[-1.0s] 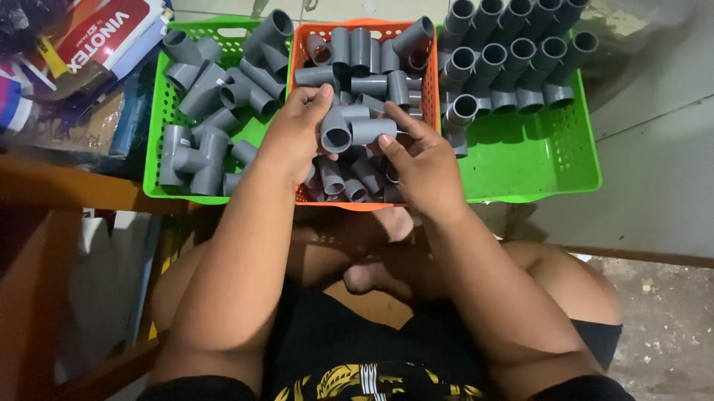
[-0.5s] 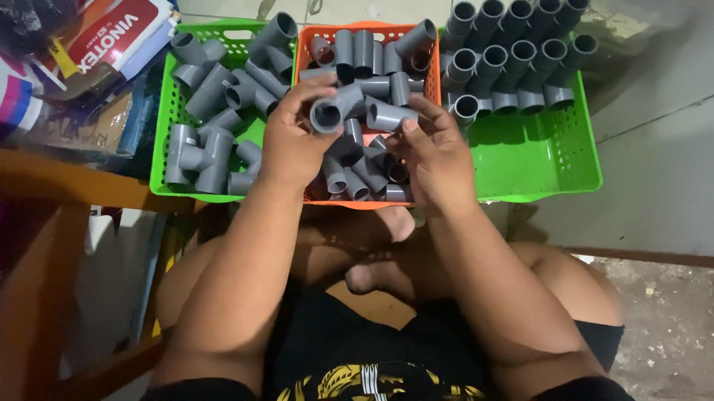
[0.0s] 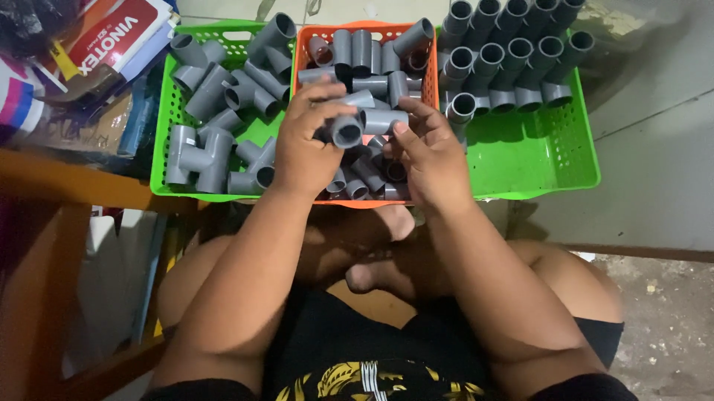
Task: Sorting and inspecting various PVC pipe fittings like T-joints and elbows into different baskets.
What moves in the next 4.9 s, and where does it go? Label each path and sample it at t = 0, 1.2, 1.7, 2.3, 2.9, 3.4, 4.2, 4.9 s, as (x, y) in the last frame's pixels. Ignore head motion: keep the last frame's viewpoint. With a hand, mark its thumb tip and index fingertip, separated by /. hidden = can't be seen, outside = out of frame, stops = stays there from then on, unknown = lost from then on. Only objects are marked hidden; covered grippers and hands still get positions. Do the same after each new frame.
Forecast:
gray PVC T-joint: (345, 118) (328, 121) (342, 135) (333, 109) (350, 114) (359, 110) (341, 115) (341, 119)
short straight gray PVC pipe: (385, 123) (392, 137) (390, 127) (386, 136) (384, 134) (388, 131) (384, 126) (385, 126)
left hand: (348, 134)/(354, 114) (313, 111)/(331, 112) (337, 166)/(341, 111) (310, 87)/(343, 93) (342, 122)/(354, 100) (345, 137)/(353, 88) (306, 79)/(343, 90) (310, 87)/(348, 88)
right hand: (401, 128)/(402, 103) (380, 150)/(394, 127) (386, 140)/(391, 110) (375, 153)/(387, 114) (378, 152)/(387, 122) (376, 150)/(388, 112) (380, 142)/(391, 110) (385, 137)/(392, 111)

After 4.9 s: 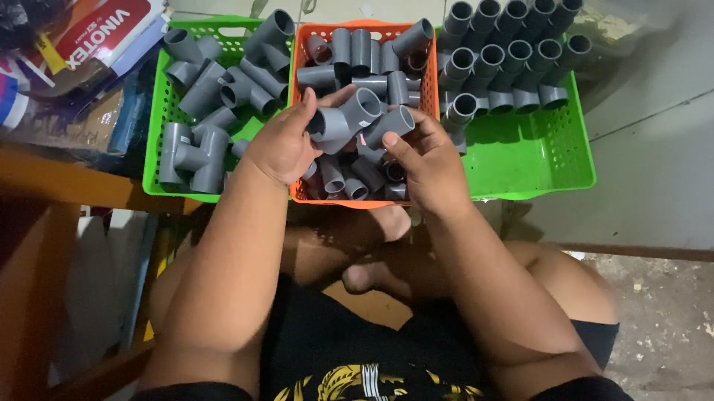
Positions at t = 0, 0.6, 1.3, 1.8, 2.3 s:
left hand: (315, 87)/(352, 88) (358, 153)/(355, 94) (358, 130)/(340, 93) (353, 137)/(338, 97) (328, 110)/(327, 88)
right hand: (388, 138)/(394, 113) (386, 139)/(399, 105) (381, 144)/(397, 116) (402, 138)/(396, 130) (385, 154)/(393, 121)

